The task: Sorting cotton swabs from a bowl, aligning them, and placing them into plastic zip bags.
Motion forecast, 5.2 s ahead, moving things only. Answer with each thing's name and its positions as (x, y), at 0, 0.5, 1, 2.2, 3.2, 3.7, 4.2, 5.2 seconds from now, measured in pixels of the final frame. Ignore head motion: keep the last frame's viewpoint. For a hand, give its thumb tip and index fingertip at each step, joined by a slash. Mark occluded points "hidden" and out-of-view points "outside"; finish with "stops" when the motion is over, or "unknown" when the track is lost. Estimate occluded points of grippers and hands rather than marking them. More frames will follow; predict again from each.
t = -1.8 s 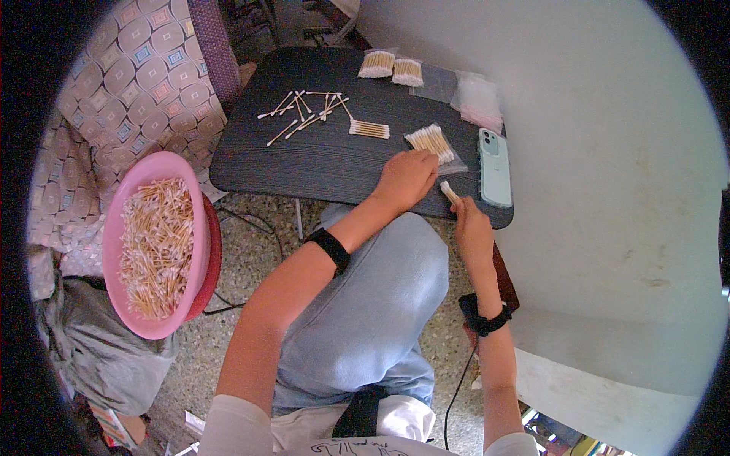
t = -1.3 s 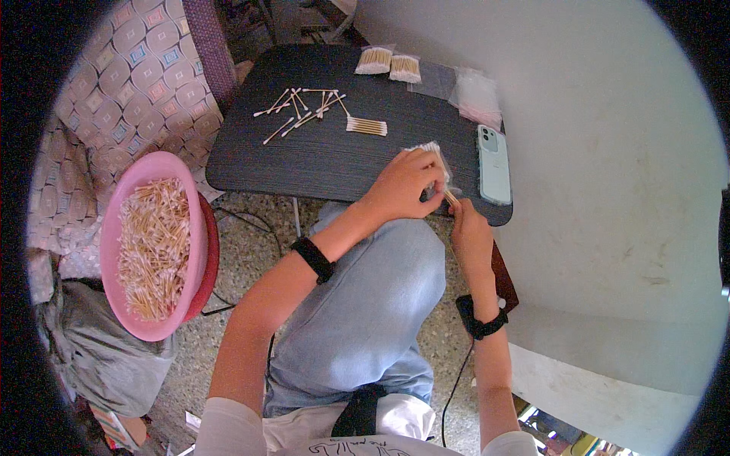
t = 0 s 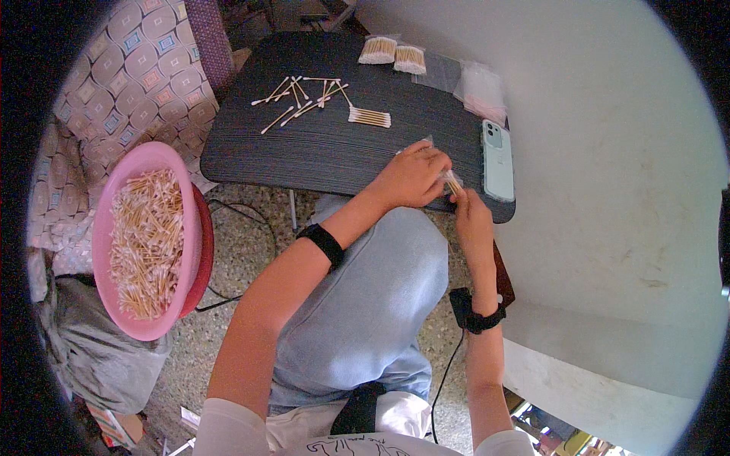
clear zip bag of cotton swabs: (429, 157) (428, 156) (427, 157) (421, 158) (415, 156) (420, 159) (428, 159) (415, 151)
left hand: (441, 183)/(447, 166) (447, 177)/(452, 161) (445, 172)/(443, 166) (443, 188)/(442, 166) (435, 174)/(442, 152) (433, 180)/(439, 153) (441, 177)/(444, 152) (411, 141)/(411, 140)
right hand: (461, 191)/(457, 200) (453, 187)/(459, 189) (450, 174)/(459, 163) (449, 180)/(453, 180) (446, 187)/(453, 189) (448, 186)/(458, 187) (456, 176)/(461, 177) (426, 145)/(420, 139)

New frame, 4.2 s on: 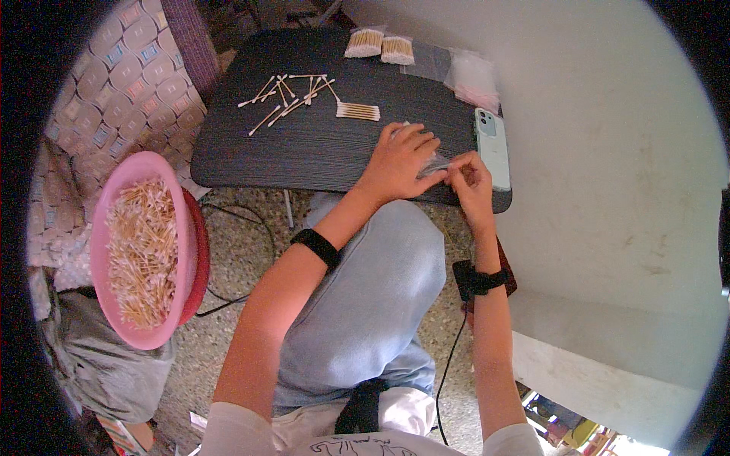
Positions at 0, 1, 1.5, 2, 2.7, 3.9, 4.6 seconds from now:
clear zip bag of cotton swabs: (420, 150) (405, 143) (409, 145) (404, 148) (410, 142) (434, 135) (425, 135)
left hand: (435, 168)/(436, 142) (401, 133)/(401, 132) (411, 139)/(415, 136) (401, 135)/(409, 135) (420, 153)/(417, 138) (397, 140)/(400, 127) (353, 131)/(356, 102)
right hand: (450, 167)/(455, 167) (417, 136)/(410, 130) (416, 136)/(408, 127) (425, 131)/(406, 125) (432, 133)/(415, 128) (445, 149)/(433, 163) (364, 131)/(363, 100)

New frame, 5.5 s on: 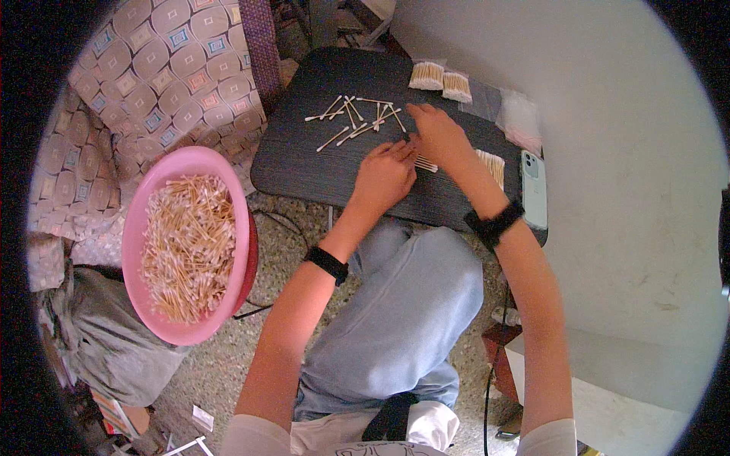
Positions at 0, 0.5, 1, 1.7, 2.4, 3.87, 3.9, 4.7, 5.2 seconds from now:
few loose cotton swabs: (383, 116) (381, 119) (407, 125) (429, 139) (426, 145) (429, 151) (429, 150) hidden hidden
left hand: (412, 170)/(414, 151) (419, 171)/(419, 154) (417, 170)/(418, 153) (411, 159)/(410, 141) (407, 159)/(406, 137) (415, 163)/(415, 146) (414, 163)/(414, 145) (416, 156)/(417, 130) (423, 165)/(423, 150)
right hand: (417, 132)/(410, 111) (387, 118)/(384, 115) (426, 124)/(431, 123) (435, 141)/(437, 138) (431, 146)/(435, 144) (444, 150)/(445, 149) (446, 154)/(447, 153) (434, 156)/(426, 141) (416, 117)/(420, 118)

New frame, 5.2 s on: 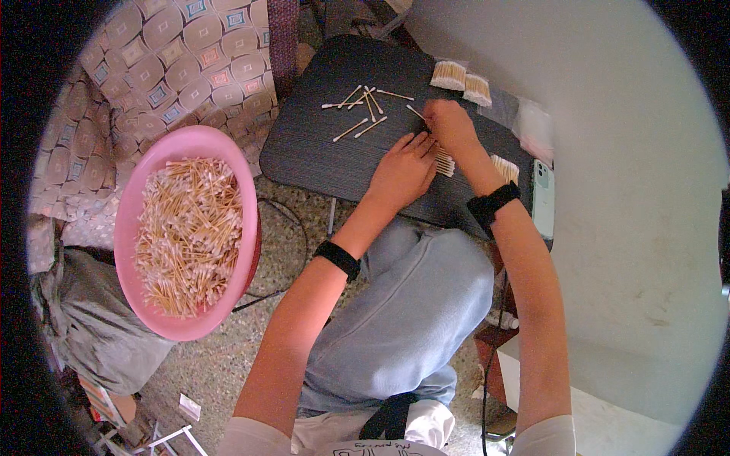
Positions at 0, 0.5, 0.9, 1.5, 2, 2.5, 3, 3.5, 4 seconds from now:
aligned batch of cotton swabs: (439, 161) (436, 161) (436, 164) (427, 160) (427, 162) (426, 164) (446, 194) (463, 222) (484, 220)
left hand: (433, 164)/(433, 149) (427, 154)/(424, 130) (427, 154)/(424, 130) (417, 156)/(422, 129) (410, 169)/(421, 153) (415, 167)/(417, 160) (434, 194)/(433, 190) (463, 229)/(463, 219) (481, 213)/(476, 214)
right hand: (427, 115)/(431, 116) (452, 148)/(446, 136) (449, 155)/(450, 138) (431, 170)/(434, 142) (439, 177)/(432, 153) (431, 175)/(432, 166) (453, 202)/(449, 198) (473, 226)/(463, 237) (481, 226)/(486, 217)

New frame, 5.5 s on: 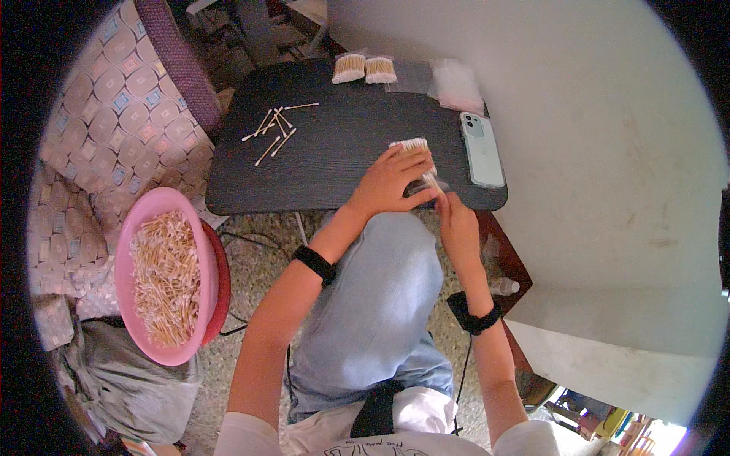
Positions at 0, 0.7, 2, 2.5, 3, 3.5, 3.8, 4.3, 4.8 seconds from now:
left hand: (425, 187)/(430, 165) (425, 176)/(439, 157) (425, 181)/(436, 166) (417, 171)/(428, 167) (424, 189)/(431, 166) (417, 179)/(425, 157) (415, 179)/(423, 155) (421, 174)/(425, 157) (416, 173)/(426, 147)
right hand: (442, 197)/(444, 208) (438, 186)/(441, 196) (437, 179)/(444, 178) (426, 181)/(432, 162) (425, 173)/(431, 162) (429, 182)/(434, 180) (429, 187)/(436, 187) stops

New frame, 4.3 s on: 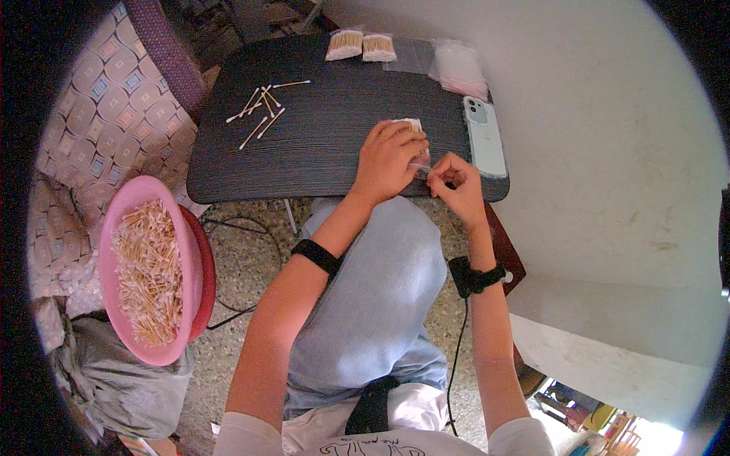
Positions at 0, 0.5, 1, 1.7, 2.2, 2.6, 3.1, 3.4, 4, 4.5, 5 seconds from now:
clear zip bag of cotton swabs: (408, 142) (407, 141) (427, 150) (395, 138) (397, 145) (394, 149) (394, 152) (398, 138) (398, 136) (413, 132) (404, 124)
left hand: (421, 160)/(426, 142) (415, 158)/(427, 131) (424, 155)/(414, 118) (389, 128)/(389, 124) (390, 135)/(395, 123) (385, 131)/(397, 124) (386, 133)/(399, 135) (393, 130)/(397, 130) (389, 126)/(393, 126) (402, 136)/(398, 126) (394, 132)/(392, 123)
right hand: (428, 177)/(435, 177) (428, 178)/(435, 177) (454, 125)/(450, 118) (401, 136)/(401, 120) (393, 135)/(393, 122) (404, 128)/(386, 122) (399, 137)/(383, 129) (423, 126)/(399, 121) (406, 134)/(402, 128) (427, 133)/(421, 132) (407, 136)/(399, 128)

